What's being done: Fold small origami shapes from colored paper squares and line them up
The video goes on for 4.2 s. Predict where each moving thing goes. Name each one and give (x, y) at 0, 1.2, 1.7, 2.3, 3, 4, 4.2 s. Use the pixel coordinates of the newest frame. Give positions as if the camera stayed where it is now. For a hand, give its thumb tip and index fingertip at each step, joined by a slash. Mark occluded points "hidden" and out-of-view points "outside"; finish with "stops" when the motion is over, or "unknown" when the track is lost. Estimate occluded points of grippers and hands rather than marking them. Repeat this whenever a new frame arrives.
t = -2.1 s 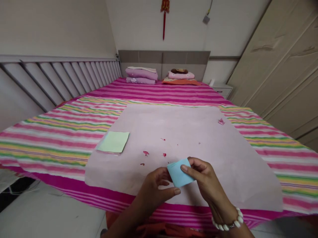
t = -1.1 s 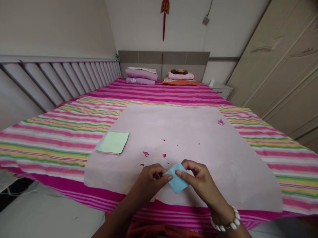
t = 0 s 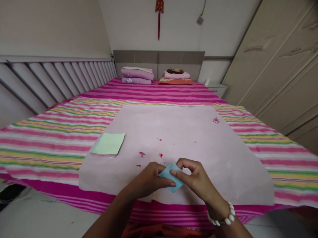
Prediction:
light blue folded origami paper: (172, 177) (169, 170) (167, 169) (167, 171) (171, 158) (172, 164) (169, 165)
left hand: (176, 184)/(168, 187) (174, 177)/(170, 180) (172, 176)/(169, 179) (165, 159)/(162, 167) (167, 163)/(172, 172) (156, 160)/(151, 146) (167, 168)/(156, 149)
right hand: (173, 169)/(177, 175) (178, 168)/(180, 178) (181, 170)/(176, 165) (168, 179)/(170, 185) (168, 172)/(168, 175) (168, 175)/(170, 181) (167, 179)/(167, 180)

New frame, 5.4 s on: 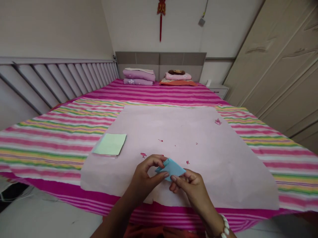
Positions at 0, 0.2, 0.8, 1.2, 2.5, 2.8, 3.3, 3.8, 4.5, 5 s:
left hand: (167, 173)/(163, 170) (167, 173)/(162, 171) (165, 172)/(164, 171) (164, 172)/(165, 170) (166, 174)/(173, 173) (165, 174)/(173, 173) (163, 175)/(174, 178) (171, 177)/(171, 177) (173, 177)/(166, 154) (175, 183)/(163, 166)
right hand: (171, 176)/(174, 183) (171, 176)/(173, 182) (172, 174)/(173, 178) (172, 174)/(172, 178) (178, 174)/(176, 177) (179, 173)/(176, 175) (182, 172)/(177, 175) (182, 172)/(177, 175) (176, 172)/(179, 179) (176, 171)/(175, 173)

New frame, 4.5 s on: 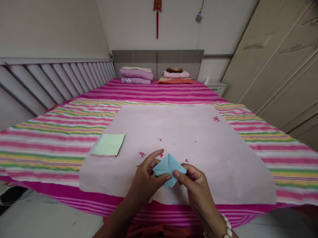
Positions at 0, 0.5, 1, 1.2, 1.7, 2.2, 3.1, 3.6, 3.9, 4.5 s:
light blue folded origami paper: (169, 169) (174, 169) (174, 169) (174, 169) (174, 169) (174, 171) (175, 169) (173, 173) (170, 174) (169, 178)
left hand: (171, 175)/(164, 153) (173, 182)/(161, 165) (162, 171)/(163, 167) (162, 172)/(164, 167) (162, 177)/(167, 169) (164, 180)/(173, 174) (163, 170)/(165, 164) (161, 168)/(165, 165) (158, 166)/(160, 169) (161, 165)/(154, 167)
right hand: (174, 171)/(177, 178) (174, 170)/(173, 171) (174, 170)/(173, 171) (174, 170)/(173, 171) (174, 169)/(175, 174) (174, 168)/(175, 175) (173, 169)/(173, 171) (170, 171)/(170, 174) (168, 173)/(170, 178) (166, 177)/(165, 175)

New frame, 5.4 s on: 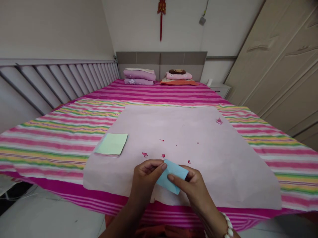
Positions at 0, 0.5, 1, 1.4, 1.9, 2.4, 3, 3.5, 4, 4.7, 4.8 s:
light blue folded origami paper: (172, 177) (171, 178) (172, 180) (170, 182) (171, 176) (173, 169) (170, 164) (167, 162) (166, 162) (177, 178) (179, 175)
left hand: (166, 164)/(166, 165) (167, 164)/(160, 164) (171, 169)/(167, 176) (165, 160)/(157, 175) (166, 161)/(160, 175) (174, 168)/(172, 172) (169, 167)/(168, 175) (166, 164)/(164, 173) (166, 165)/(165, 172) (177, 183)/(181, 195) (173, 178)/(176, 183)
right hand: (169, 175)/(171, 178) (167, 176)/(169, 178) (168, 175)/(174, 181) (166, 179)/(171, 182) (168, 174)/(171, 179) (173, 168)/(173, 170) (176, 169)/(176, 174) (176, 172)/(177, 173) (182, 168)/(177, 173) (176, 178)/(175, 182) (177, 176)/(176, 180)

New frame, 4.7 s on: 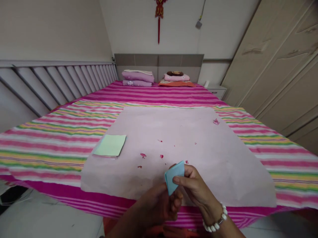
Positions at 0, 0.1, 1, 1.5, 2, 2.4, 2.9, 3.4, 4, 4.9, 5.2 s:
light blue folded origami paper: (174, 177) (176, 174) (171, 172) (174, 175) (177, 171) (177, 173) (175, 174) (173, 175) stops
left hand: (174, 183)/(179, 194) (171, 178)/(173, 182) (171, 173)/(168, 177) (168, 171)/(172, 169) (163, 168)/(177, 170) (170, 173)/(178, 173) (175, 170)/(175, 171) (173, 171)/(171, 176) (176, 176)/(168, 176) (169, 165)/(163, 176) (164, 158)/(166, 172)
right hand: (173, 178)/(172, 181) (174, 175)/(173, 179) (172, 174)/(175, 177) (179, 173)/(178, 170) (186, 168)/(179, 157) (178, 170)/(177, 168) (177, 169)/(177, 172) (177, 169)/(177, 175) (175, 177)/(176, 177) (174, 171)/(176, 177) (174, 169)/(176, 175)

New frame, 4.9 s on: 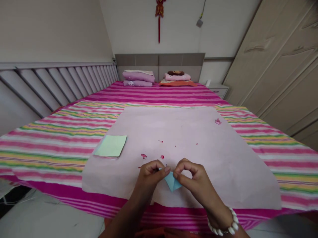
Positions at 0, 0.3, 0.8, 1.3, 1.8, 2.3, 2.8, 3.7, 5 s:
light blue folded origami paper: (172, 180) (172, 178) (173, 170) (175, 168) (174, 172) (175, 176) (177, 180) (176, 173) (173, 168)
left hand: (170, 166)/(164, 177) (164, 159)/(166, 174) (174, 171)/(170, 179) (171, 167)/(167, 175) (169, 170)/(166, 177) (169, 172)/(167, 177) (171, 173)/(169, 180) (171, 168)/(170, 171) (171, 166)/(175, 158)
right hand: (175, 173)/(176, 179) (175, 171)/(177, 177) (177, 166)/(178, 172) (179, 163)/(179, 170) (178, 166)/(178, 173) (177, 167)/(178, 174) (178, 165)/(172, 161) (174, 171)/(171, 165) (180, 166)/(172, 159)

